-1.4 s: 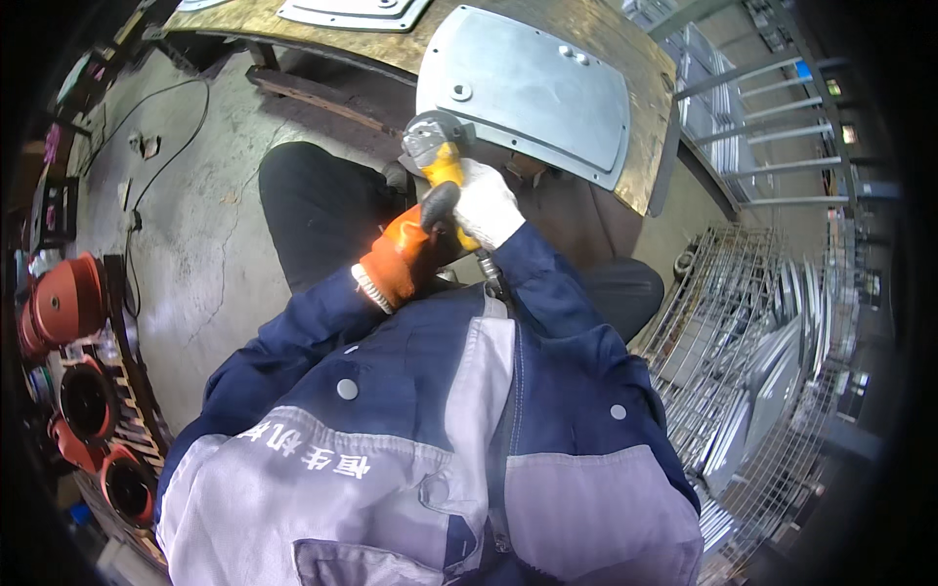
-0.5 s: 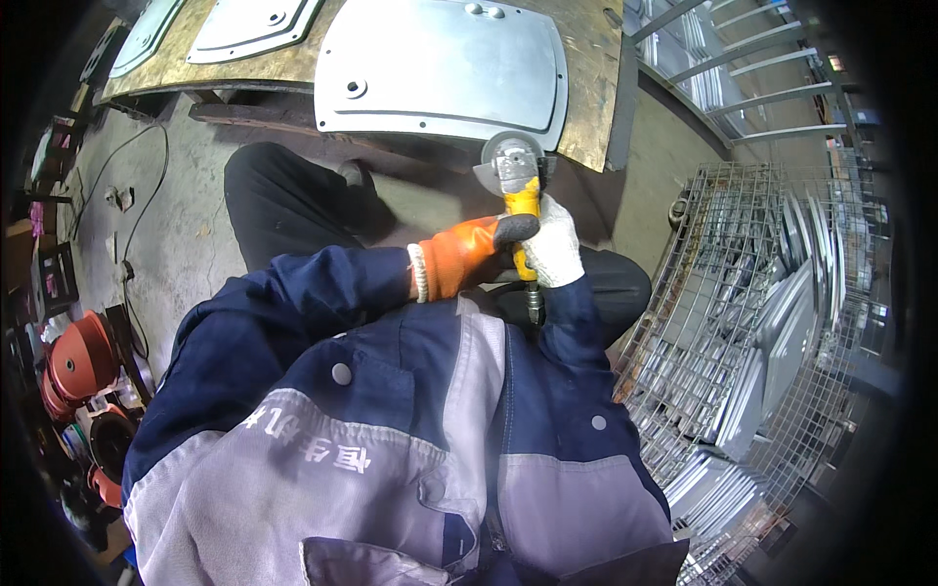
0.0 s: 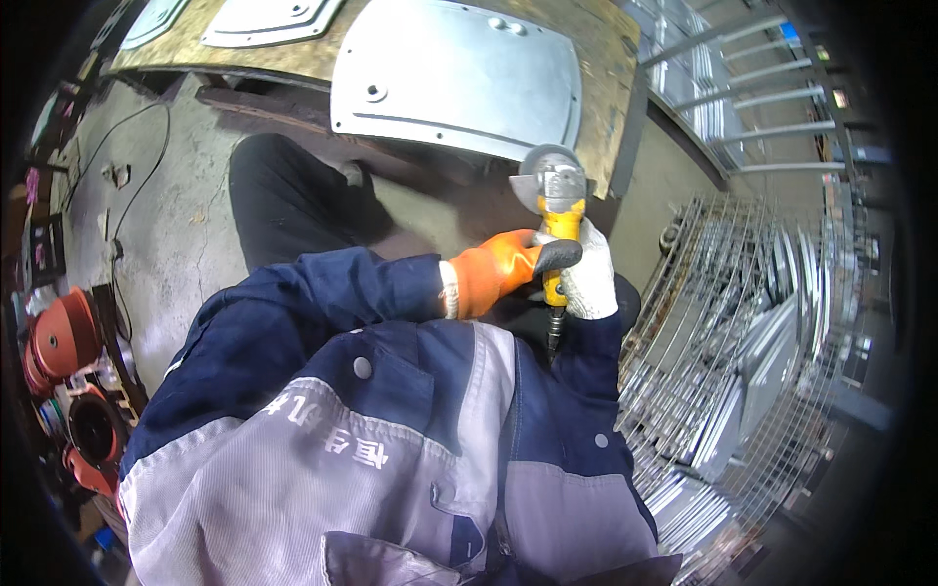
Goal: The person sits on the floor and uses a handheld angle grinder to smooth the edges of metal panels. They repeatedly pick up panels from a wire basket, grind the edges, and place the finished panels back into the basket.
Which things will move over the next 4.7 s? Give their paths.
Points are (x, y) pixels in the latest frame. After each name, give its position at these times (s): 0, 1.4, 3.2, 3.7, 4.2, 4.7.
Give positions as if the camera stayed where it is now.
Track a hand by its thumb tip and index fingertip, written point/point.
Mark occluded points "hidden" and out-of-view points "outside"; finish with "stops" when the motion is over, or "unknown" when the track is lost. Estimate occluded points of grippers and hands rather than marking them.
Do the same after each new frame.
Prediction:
yellow angle grinder: (560, 217) (578, 194) (473, 205) (451, 195) (482, 219) (395, 200)
left hand: (572, 249)/(568, 255) (566, 204)/(572, 227) (404, 240)/(438, 252) (442, 222)/(469, 240) (475, 248)/(493, 270) (399, 225)/(421, 227)
right hand: (542, 227)/(548, 218) (567, 196)/(568, 188) (458, 231)/(463, 215) (445, 210)/(445, 204) (475, 244)/(483, 221) (389, 222)/(406, 211)

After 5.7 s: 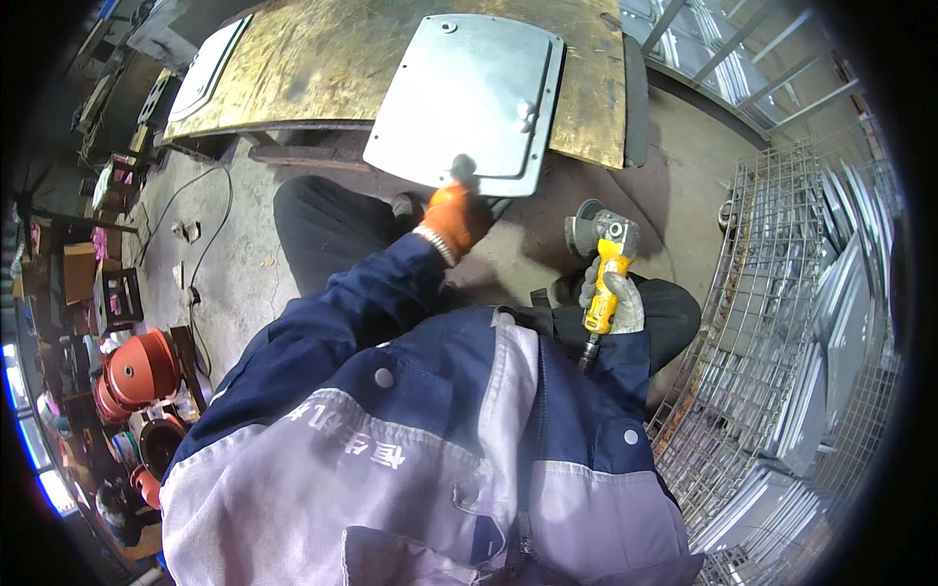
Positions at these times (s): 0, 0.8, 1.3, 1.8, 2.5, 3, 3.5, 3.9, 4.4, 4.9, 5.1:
yellow angle grinder: (610, 261) (528, 240) (373, 181) (440, 174) (554, 168) (378, 144) (488, 164) (490, 199) (447, 181) (497, 222) (485, 214)
silver metal panel: (469, 103) (437, 85) (437, 85) (437, 85) (437, 85) (437, 85) (437, 85) (419, 102) (421, 112) stops
left hand: (491, 181)/(490, 174) (289, 99)/(288, 94) (381, 229)/(390, 210) (445, 205)/(464, 204) (547, 171)/(566, 196) (379, 156)/(408, 162) (374, 146)/(407, 148) (339, 141)/(366, 141) (327, 148)/(356, 142) (353, 145)/(379, 138) (353, 143)/(377, 136)
right hand: (611, 276)/(599, 259) (524, 270)/(522, 252) (375, 196)/(384, 195) (441, 196)/(445, 190) (539, 180)/(549, 184) (378, 158)/(379, 157) (473, 189)/(484, 180) (476, 225)/(487, 210) (435, 202)/(448, 192) (481, 246)/(495, 231) (475, 239)/(488, 229)

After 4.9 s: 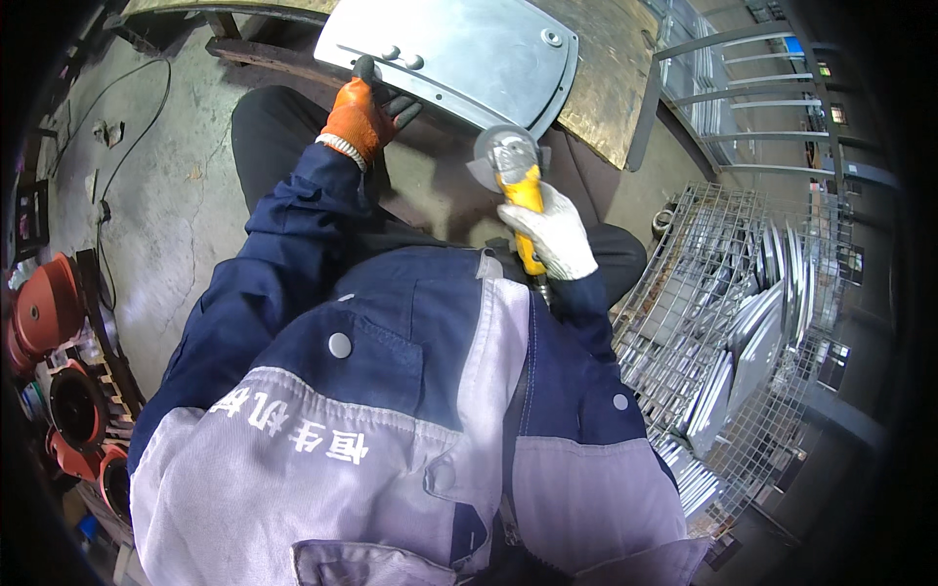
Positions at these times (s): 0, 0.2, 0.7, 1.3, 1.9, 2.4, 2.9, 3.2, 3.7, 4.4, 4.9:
yellow angle grinder: (520, 188) (509, 176) (569, 233) (532, 206) (495, 165) (589, 163) (525, 177) (433, 175) (549, 184) (398, 160) (509, 184)
silver metal panel: (454, 50) (454, 47) (428, 46) (467, 44) stops
left hand: (367, 57)/(395, 58) (371, 55)/(396, 56) (346, 29)/(359, 39) (391, 31)/(379, 48) (464, 225)/(480, 203) (505, 229)/(487, 202) (439, 197)/(439, 175) (443, 246)/(447, 225) (456, 187)/(473, 182) (360, 174)/(386, 186) (518, 230)/(517, 221)
right hand: (502, 208)/(511, 194) (495, 199)/(504, 190) (550, 250)/(557, 242) (517, 229)/(519, 212) (482, 191)/(484, 176) (575, 175)/(576, 164) (515, 202)/(514, 183) (425, 207)/(432, 188) (534, 205)/(537, 191) (391, 193)/(403, 174) (494, 198)/(493, 188)

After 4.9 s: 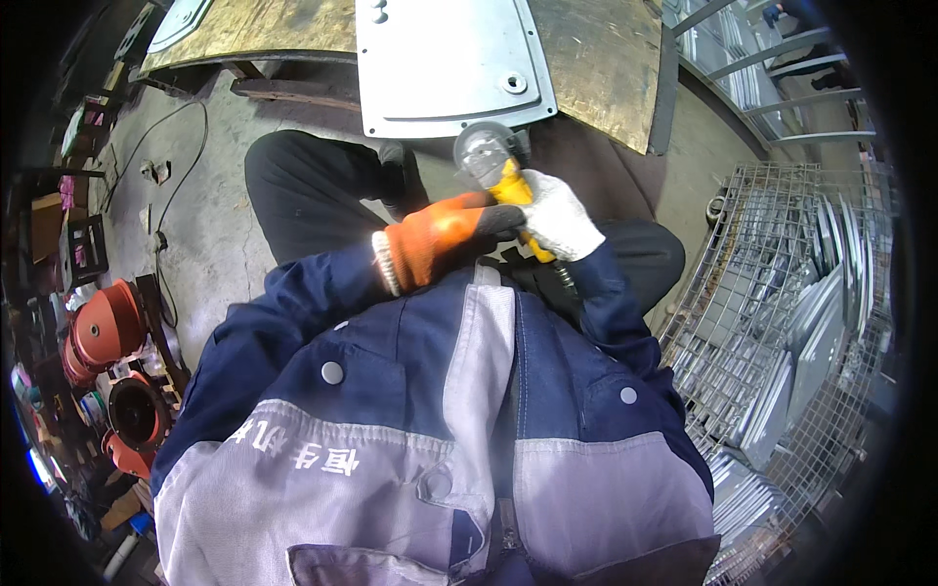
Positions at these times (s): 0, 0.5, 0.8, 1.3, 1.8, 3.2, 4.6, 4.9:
yellow angle grinder: (509, 186) (627, 165) (661, 160) (628, 138) (612, 135) (602, 99) (633, 104) (633, 104)
silver metal panel: (448, 53) (448, 53) (448, 41) (384, 50) (379, 49) outside stops
left hand: (511, 234)/(517, 224) (546, 162)/(573, 164) (445, 102)/(478, 110) (324, 121)/(352, 115) (340, 136)/(344, 116) (465, 39)/(483, 31) (618, 200)/(621, 215) (598, 200)/(606, 213)
right hand: (501, 202)/(500, 192) (609, 176)/(609, 170) (660, 177)/(635, 157) (626, 156)/(603, 143) (613, 152)/(589, 136) (578, 107)/(592, 111) (742, 428)/(742, 439) (781, 378)/(792, 406)

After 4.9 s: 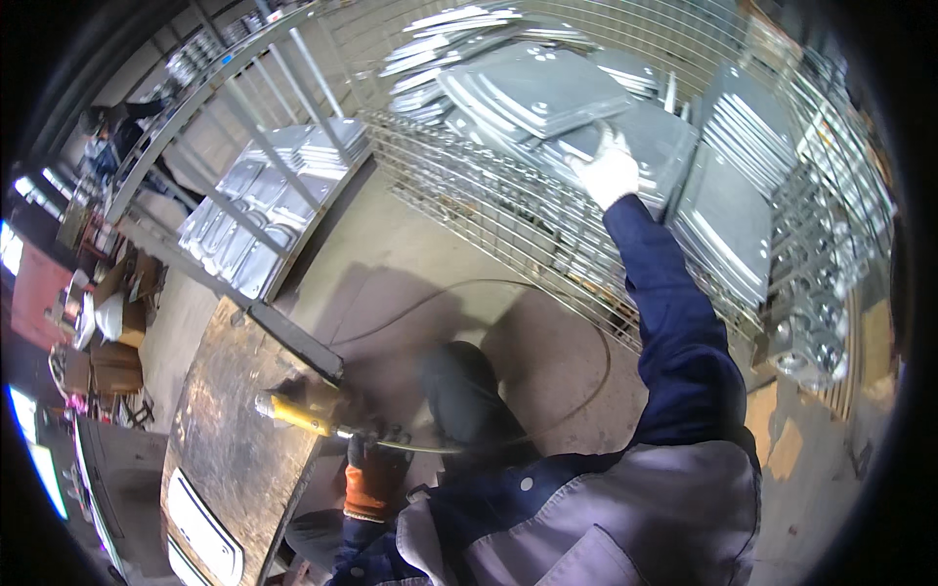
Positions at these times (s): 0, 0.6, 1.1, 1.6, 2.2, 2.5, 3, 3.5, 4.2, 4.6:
yellow angle grinder: (293, 415) (293, 415) (293, 415) (293, 415) (297, 393) (294, 396) (293, 470) (292, 559) (311, 537) (315, 515)
silver metal panel: (542, 88) (546, 85) (553, 206) (356, 338) (223, 504) (253, 498) (265, 489) stops
left hand: (369, 445)/(385, 430) (355, 470)/(363, 448) (447, 228)/(500, 230) (359, 409)/(314, 384) (275, 542)/(245, 534) (308, 522)/(288, 512) (317, 508)/(344, 488) (303, 564)/(310, 551) (317, 540)/(326, 516) (331, 506)/(349, 490)
right hand: (570, 159)/(604, 124) (546, 111)/(549, 109) (539, 278)/(538, 254) (425, 459)/(423, 400) (315, 401)/(329, 374) (306, 399)/(311, 390) (311, 456)/(315, 453) (312, 543)/(314, 537) (335, 514)/(336, 511) (337, 496)/(339, 491)

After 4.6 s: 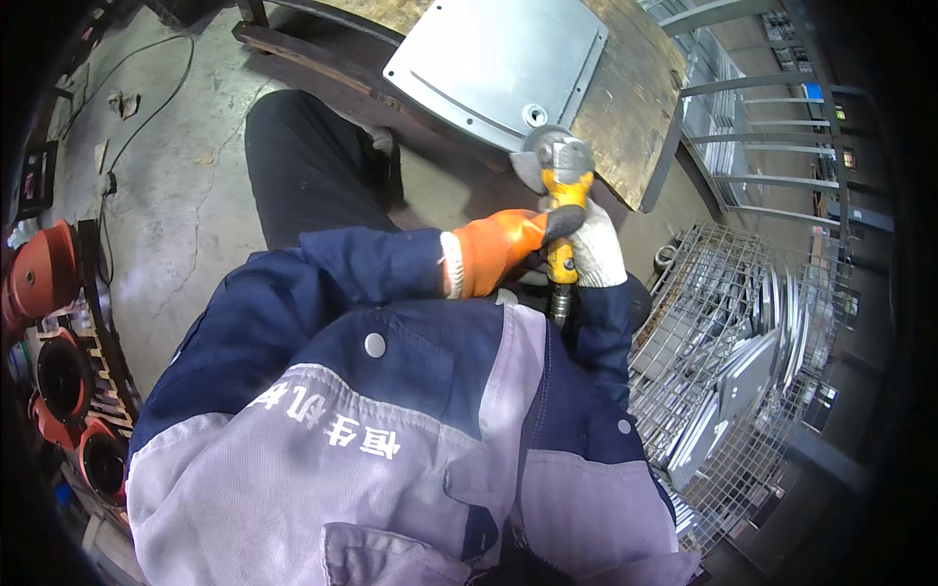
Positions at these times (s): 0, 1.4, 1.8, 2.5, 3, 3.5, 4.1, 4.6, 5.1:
yellow angle grinder: (564, 193) (601, 249) (606, 277) (565, 254) (496, 155) (486, 135) (582, 188) (641, 217) (480, 159)
silver metal panel: (501, 62) (501, 62) (505, 65) (519, 82) (529, 79) stops
left hand: (572, 218)/(577, 238) (493, 143)/(503, 150) (428, 98)/(431, 116) (412, 71)/(419, 85) (391, 139)/(413, 142) (466, 173)/(476, 179) (555, 230)/(561, 225) (630, 234)/(618, 256) (485, 185)/(496, 193)
right hand: (555, 206)/(548, 200) (574, 249)/(575, 242) (578, 287)/(575, 271) (542, 278)/(541, 257) (482, 169)/(481, 173) (474, 148)/(467, 152) (562, 194)/(552, 192) (622, 221)/(610, 219) (474, 189)/(465, 175)

